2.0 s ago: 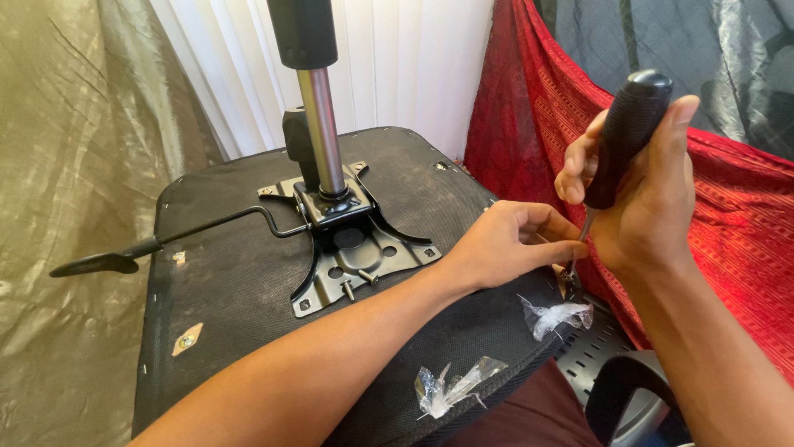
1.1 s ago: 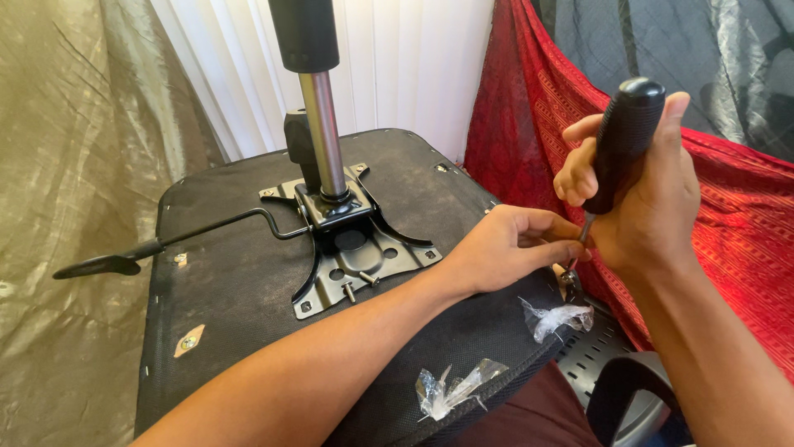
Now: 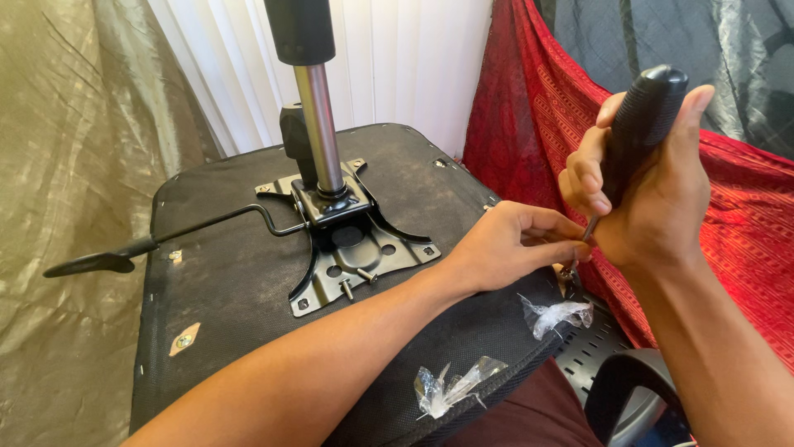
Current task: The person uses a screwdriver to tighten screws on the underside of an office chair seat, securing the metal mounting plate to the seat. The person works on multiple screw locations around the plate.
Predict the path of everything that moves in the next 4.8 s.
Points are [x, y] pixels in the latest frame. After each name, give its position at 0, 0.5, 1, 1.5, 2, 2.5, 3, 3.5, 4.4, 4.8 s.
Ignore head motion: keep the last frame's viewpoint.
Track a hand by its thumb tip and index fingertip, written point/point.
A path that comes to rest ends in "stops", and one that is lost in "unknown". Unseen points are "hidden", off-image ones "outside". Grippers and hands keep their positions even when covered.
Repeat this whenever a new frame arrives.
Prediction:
right hand: [722, 98]/[610, 144] [717, 98]/[596, 143] [714, 100]/[597, 144] [716, 102]/[598, 142] [720, 104]/[599, 142] [720, 106]/[597, 144] [721, 110]/[599, 143] [712, 98]/[591, 163] [709, 108]/[599, 141] [710, 99]/[598, 138]

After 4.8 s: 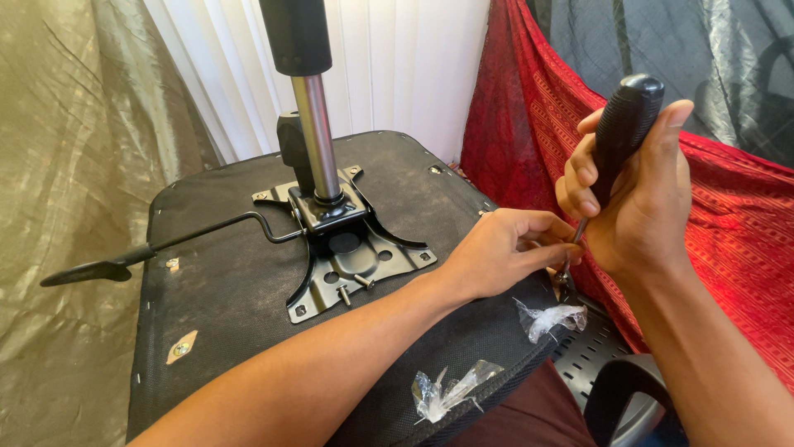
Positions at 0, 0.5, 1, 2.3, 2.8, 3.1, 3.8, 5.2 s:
right hand: [699, 108]/[591, 145] [698, 114]/[598, 139] [713, 119]/[596, 147] [702, 115]/[593, 162] [696, 119]/[614, 145] [696, 111]/[596, 156] [702, 119]/[596, 151] [720, 112]/[612, 139]

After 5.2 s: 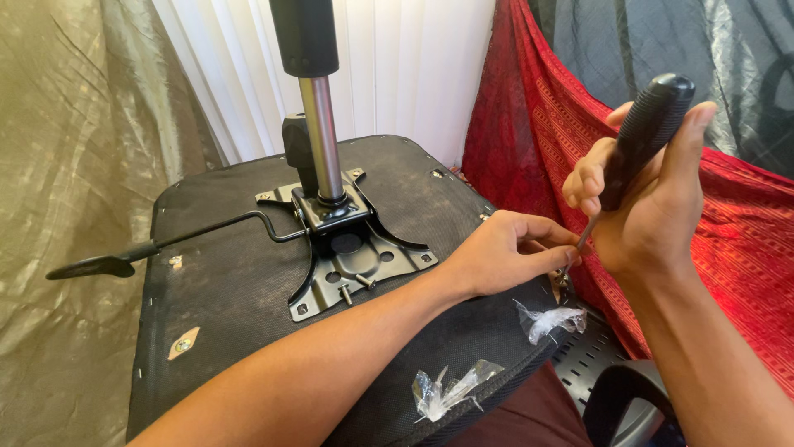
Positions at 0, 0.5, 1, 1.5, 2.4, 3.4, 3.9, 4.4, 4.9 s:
left hand: [572, 257]/[580, 248] [571, 257]/[580, 254] [571, 258]/[581, 256] [568, 255]/[582, 249] [567, 254]/[579, 250] [568, 254]/[581, 249] [576, 265]/[582, 258] [583, 267]/[591, 261] [583, 257]/[591, 252]
right hand: [721, 120]/[614, 145] [705, 121]/[612, 163] [717, 126]/[606, 173] [722, 125]/[609, 160] [698, 122]/[601, 150] [697, 121]/[601, 153] [708, 128]/[619, 152] [715, 136]/[630, 186] [727, 125]/[614, 166]

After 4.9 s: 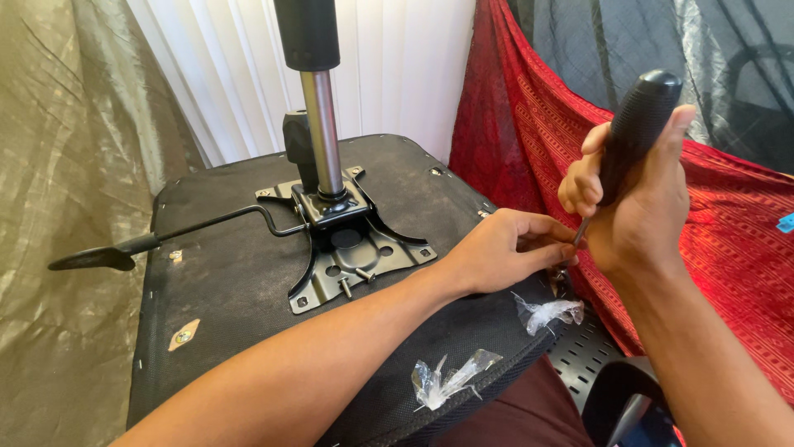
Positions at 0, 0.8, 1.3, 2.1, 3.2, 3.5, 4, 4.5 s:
black-handled screwdriver: [624, 148] [598, 140] [594, 137] [596, 141] [592, 148] [578, 144] [577, 142] [617, 130]
left hand: [570, 251]/[578, 246] [551, 237]/[561, 230] [542, 237]/[553, 227] [540, 240]/[552, 230] [543, 235]/[553, 224] [543, 238]/[552, 230] [538, 234]/[548, 228] [516, 229]/[531, 226]
right hand: [703, 121]/[599, 162] [677, 120]/[577, 153] [660, 115]/[570, 160] [666, 116]/[564, 159] [658, 120]/[566, 172] [636, 117]/[552, 165] [621, 127]/[560, 143] [671, 109]/[596, 141]

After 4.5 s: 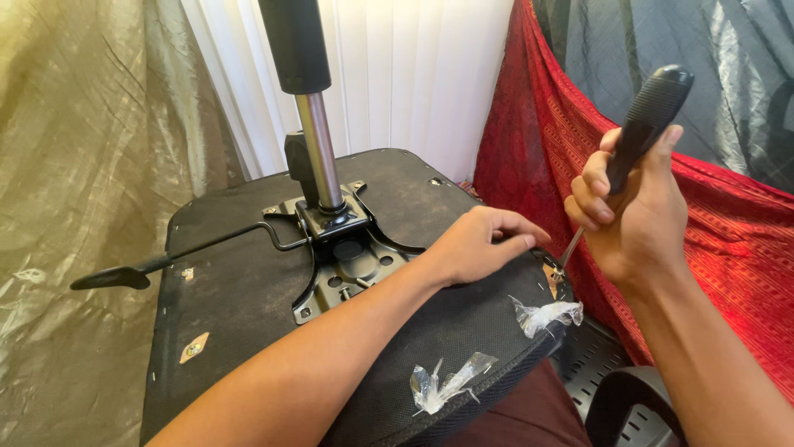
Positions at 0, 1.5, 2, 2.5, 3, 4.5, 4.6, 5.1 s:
black-handled screwdriver: [631, 145] [630, 152] [620, 156] [644, 158] [630, 160] [630, 157] [627, 156] [620, 157]
left hand: [530, 241]/[546, 239] [533, 276]/[557, 266] [535, 280]/[560, 274] [537, 279]/[562, 273] [535, 281]/[564, 272] [535, 274]/[557, 266] stops
right hand: [687, 125]/[610, 156] [676, 142]/[615, 154] [671, 137]/[578, 160] [709, 144]/[611, 173] [684, 150]/[602, 162] [680, 151]/[607, 167] [680, 155]/[597, 176] [669, 155]/[593, 178]

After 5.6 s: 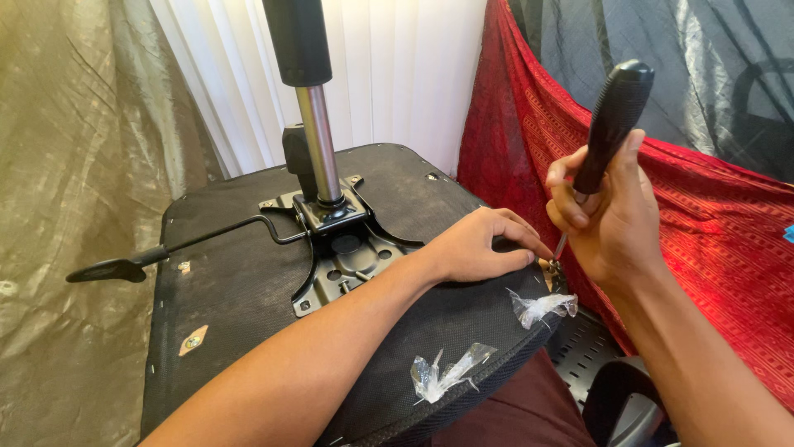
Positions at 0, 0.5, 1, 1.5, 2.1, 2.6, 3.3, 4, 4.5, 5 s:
left hand: [525, 261]/[547, 256] [526, 264]/[547, 257] [526, 265]/[549, 259] [527, 264]/[550, 259] [526, 266]/[547, 261] [525, 266]/[546, 261] [532, 266]/[552, 253] [555, 252]/[558, 243] stops
right hand: [647, 134]/[573, 162] [634, 139]/[578, 154] [636, 141]/[567, 157] [641, 135]/[571, 170] [647, 137]/[581, 175] [653, 139]/[586, 171] [650, 140]/[588, 158] [647, 139]/[589, 157] [644, 142]/[592, 158] [644, 145]/[589, 164]

